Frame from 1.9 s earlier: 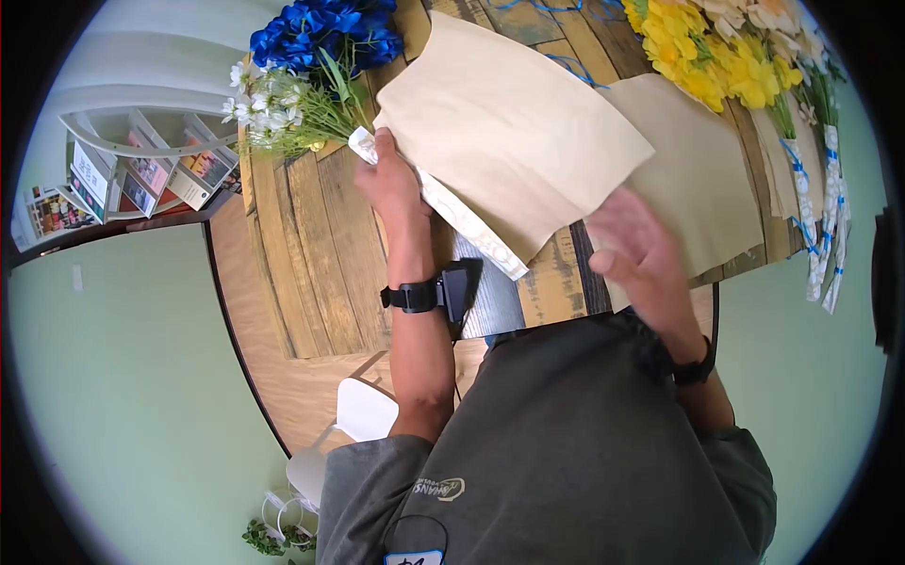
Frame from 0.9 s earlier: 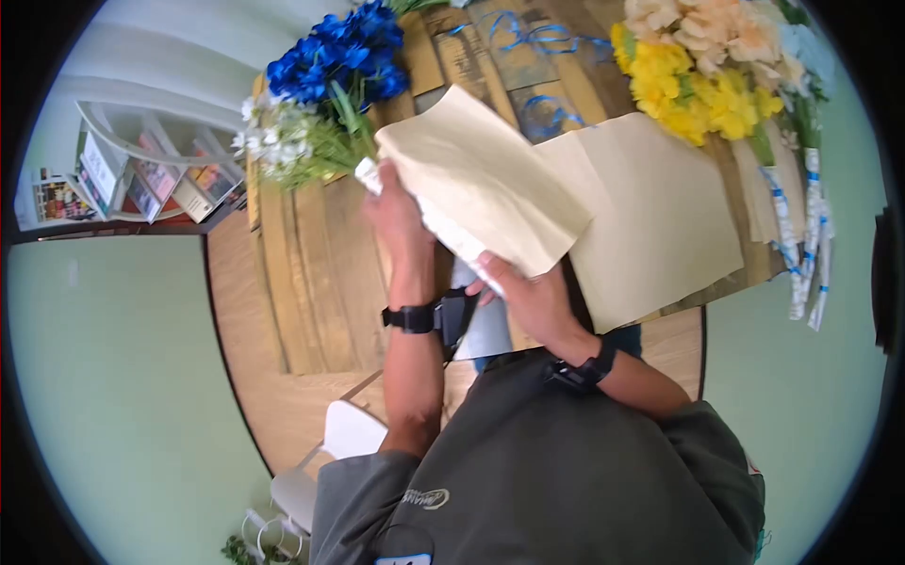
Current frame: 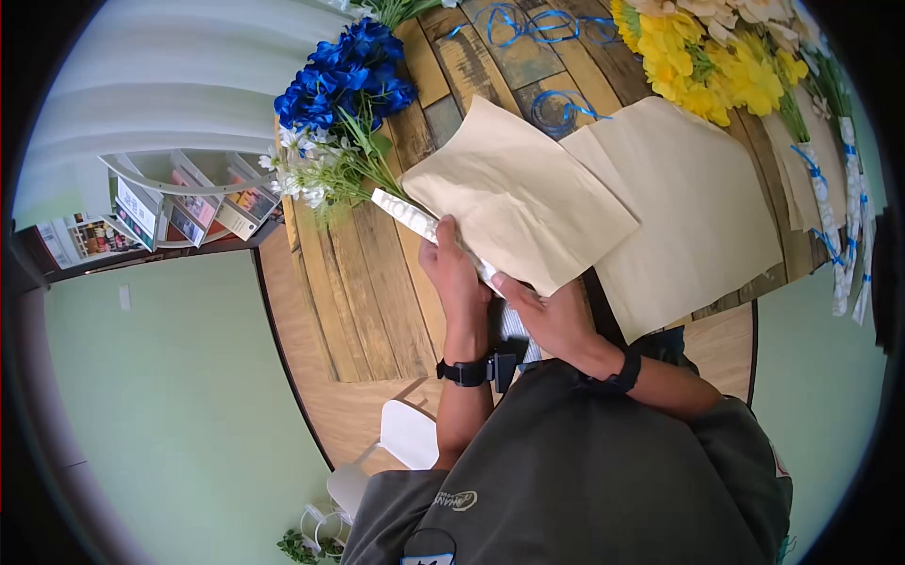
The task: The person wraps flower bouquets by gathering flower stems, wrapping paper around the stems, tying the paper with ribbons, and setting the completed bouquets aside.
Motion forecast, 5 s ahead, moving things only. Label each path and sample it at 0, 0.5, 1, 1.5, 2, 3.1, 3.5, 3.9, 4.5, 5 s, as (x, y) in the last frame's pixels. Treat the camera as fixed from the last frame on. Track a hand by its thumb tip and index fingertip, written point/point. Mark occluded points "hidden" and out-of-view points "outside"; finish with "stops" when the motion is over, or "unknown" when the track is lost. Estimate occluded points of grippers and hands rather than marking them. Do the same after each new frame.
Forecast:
blue and white flower bouquet: (339, 136) (332, 134) (323, 139) (353, 151) (356, 137) (360, 139) (364, 142) (370, 136) (370, 135) (375, 123)
patterned wrapping paper with tan back: (512, 198) (492, 200) (425, 272) (506, 252) (513, 236) (507, 251) (545, 197) (550, 199) (556, 197) (565, 186)
left hand: (446, 216)/(455, 212) (450, 215)/(457, 206) (420, 250)/(447, 216) (437, 251)/(475, 230) (437, 244)/(474, 224) (455, 236)/(486, 236) (463, 216)/(493, 218) (466, 214)/(490, 202) (452, 186)/(473, 174) (418, 190)/(453, 171)
right hand: (503, 276)/(502, 257) (516, 272)/(504, 242) (525, 295)/(490, 226) (426, 238)/(411, 242) (378, 241)/(373, 246) (503, 258)/(504, 225) (538, 331)/(547, 305) (558, 316)/(559, 297) (562, 295)/(563, 280) (490, 240)/(489, 219)

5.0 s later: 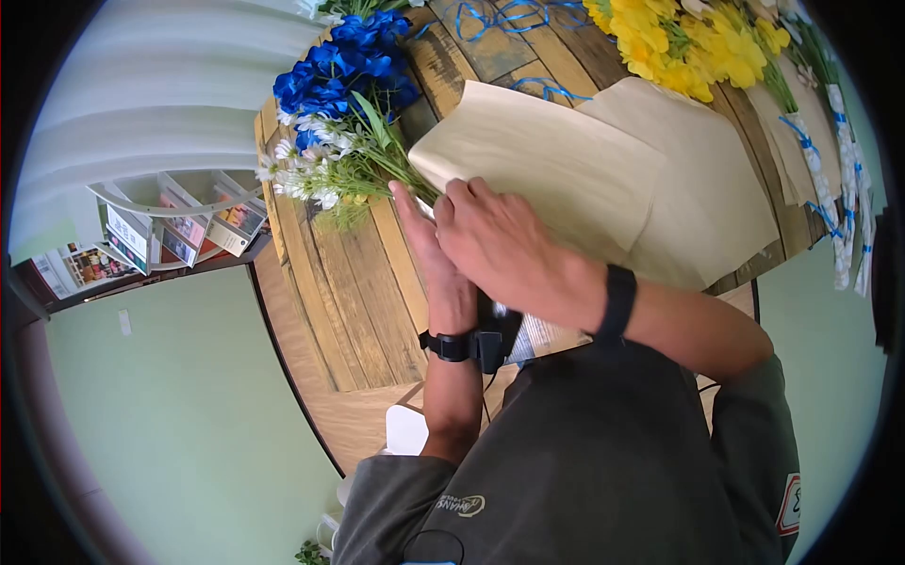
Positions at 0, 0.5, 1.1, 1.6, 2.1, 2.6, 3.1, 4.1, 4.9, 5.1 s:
blue and white flower bouquet: (344, 130) (340, 146) (333, 139) (334, 136) (336, 138) (337, 145) (339, 153) (333, 159) (331, 174) (336, 179)
patterned wrapping paper with tan back: (544, 177) (538, 177) (541, 170) (541, 173) (538, 169) (533, 172) (520, 185) (506, 189) (514, 195) (489, 196)
left hand: (395, 194)/(429, 172) (390, 202)/(420, 183) (384, 203)/(428, 194) (391, 199)/(437, 197) (399, 194)/(434, 188) (402, 203)/(431, 201) (414, 213)/(436, 199) (403, 216)/(433, 195) (410, 213)/(432, 196) (416, 210)/(436, 201)
right hand: (470, 239)/(466, 218) (437, 217)/(448, 214) (423, 208)/(441, 200) (428, 203)/(438, 203) (428, 201)/(439, 201) (424, 205)/(434, 207) (428, 208)/(435, 207) (416, 207)/(422, 205) (419, 207)/(431, 201) (456, 257)/(472, 244)

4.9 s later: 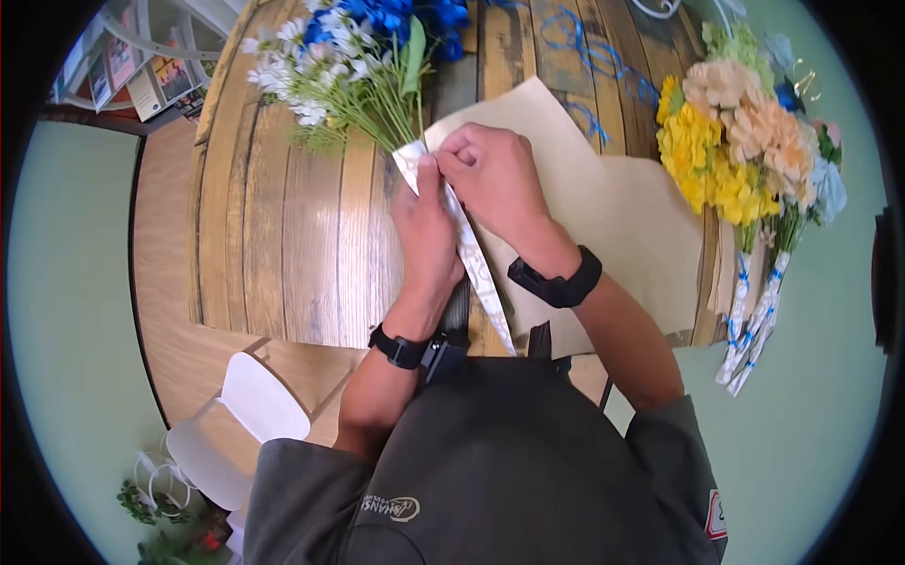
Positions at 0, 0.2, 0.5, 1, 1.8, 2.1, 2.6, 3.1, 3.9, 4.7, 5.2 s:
blue and white flower bouquet: (368, 64) (369, 73) (380, 83) (407, 84) (381, 95) (372, 109) (368, 109) (353, 126) (361, 131) (406, 144) hidden
patterned wrapping paper with tan back: (544, 201) (513, 186) (528, 212) (527, 222) (528, 252) (512, 249) (485, 258) (485, 267) (474, 291) (536, 278) (575, 247)
left hand: (427, 157)/(454, 154) (433, 158)/(452, 160) (438, 156)/(455, 159) (448, 167)/(460, 159) (459, 213)/(454, 209) (455, 213)/(451, 208) (444, 216)/(451, 209) (424, 221)/(430, 215) (422, 211)/(430, 224) (439, 197)/(454, 220) (454, 185)/(460, 201)
right hand: (442, 157)/(452, 158) (475, 231)/(489, 225) (510, 305)/(517, 295) (506, 298)/(511, 303) (600, 218)/(631, 190) (573, 229)/(586, 204) (549, 249)/(550, 256) (556, 249)/(560, 263) (460, 272)/(480, 281) (593, 195)/(593, 224) (511, 361)/(515, 339)

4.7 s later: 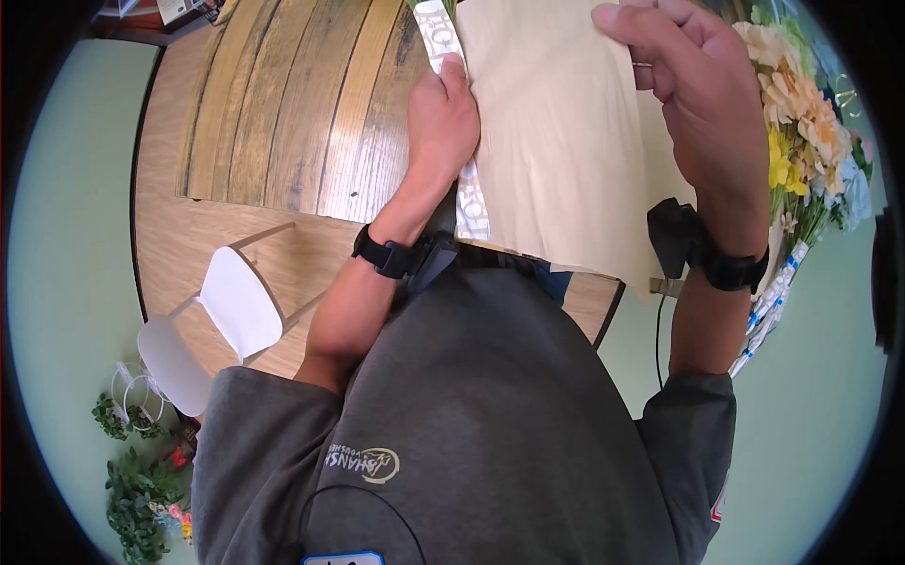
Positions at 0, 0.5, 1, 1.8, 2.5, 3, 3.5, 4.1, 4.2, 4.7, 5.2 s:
blue and white flower bouquet: (430, 4) hidden hidden outside outside outside outside outside outside outside outside
patterned wrapping paper with tan back: (549, 134) (594, 127) (580, 114) (547, 91) (559, 89) (589, 85) (546, 72) (523, 94) (513, 93) (489, 98) (462, 126)
left hand: (454, 56)/(466, 90) (472, 48)/(476, 75) (470, 48)/(482, 73) (430, 31)/(492, 46) (473, 35)/(490, 44) (471, 23)/(492, 32) (473, 26)/(495, 38) (438, 31)/(465, 46) (421, 27)/(453, 41) (408, 44)/(432, 54) (423, 56)/(425, 72)
right hand: outside/(617, 32) (505, 237)/(514, 208) (500, 192)/(523, 195) (508, 195)/(523, 216) (504, 207)/(514, 216) (511, 164)/(540, 149) (495, 153)/(510, 158) (599, 98)/(622, 91) (588, 90)/(597, 90) (565, 57)/(558, 72) (452, 38)/(491, 76)

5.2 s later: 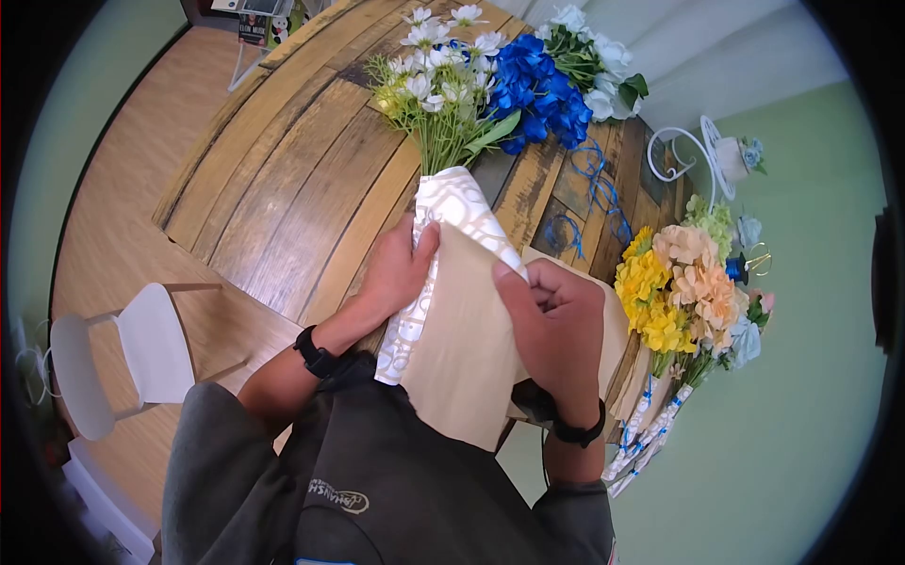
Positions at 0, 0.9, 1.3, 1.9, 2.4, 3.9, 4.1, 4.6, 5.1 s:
blue and white flower bouquet: (474, 99) (466, 102) (459, 114) (461, 145) (472, 128) (441, 106) (425, 105) (441, 109) (419, 114)
patterned wrapping paper with tan back: (460, 311) (480, 298) (486, 294) (521, 279) (513, 271) (435, 297) (424, 297) (446, 299) (359, 309)
left hand: (434, 228)/(425, 235) (435, 227)/(423, 231) (440, 222)/(428, 229) (464, 214)/(458, 224) (465, 243)/(452, 240) (414, 237)/(431, 228) (402, 232)/(422, 227) (398, 253)/(387, 245) (383, 289)/(373, 263)
right hand: (499, 274)/(510, 305) (554, 278)/(557, 319) (458, 473)/(467, 453) (438, 337)/(456, 342) (436, 326)/(446, 335) (493, 317)/(474, 341) (484, 315)/(452, 322) (501, 300)/(495, 281) (316, 266)/(329, 276)

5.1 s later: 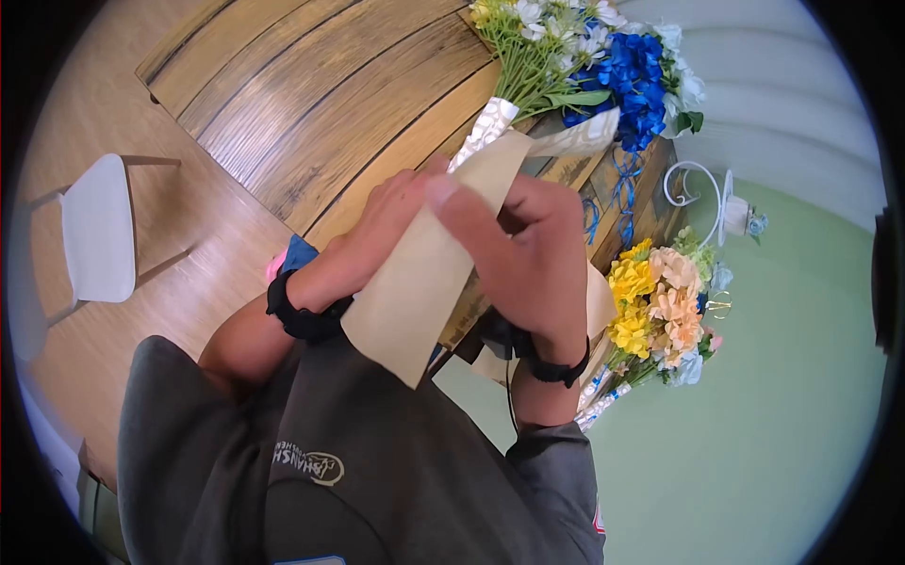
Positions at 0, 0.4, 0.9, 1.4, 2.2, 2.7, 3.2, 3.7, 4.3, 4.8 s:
blue and white flower bouquet: (568, 68) (564, 59) (574, 100) (558, 92) (555, 95) (576, 124) (619, 149) (621, 181) (644, 153) (669, 101)
patterned wrapping paper with tan back: (431, 254) (391, 226) (433, 289) (444, 294) (448, 294) (397, 276) (382, 242) (421, 291) (389, 319) (501, 290)
left hand: (446, 230)/(435, 195) (437, 253)/(428, 215) (442, 251)/(419, 228) (405, 255)/(375, 246) (390, 243)/(374, 231) (404, 245)/(383, 240) (500, 243)/(478, 226) (540, 297)/(526, 280) (550, 250)/(536, 234) (533, 215)/(516, 201)
right hand: (433, 198)/(431, 212) (376, 155)/(388, 190) (437, 285)/(439, 261) (480, 178)/(476, 145) (481, 181)/(476, 169) (525, 284)/(518, 224) (452, 151)/(450, 124) (396, 131)/(357, 102) (361, 107)/(318, 76) (627, 238)/(648, 222)

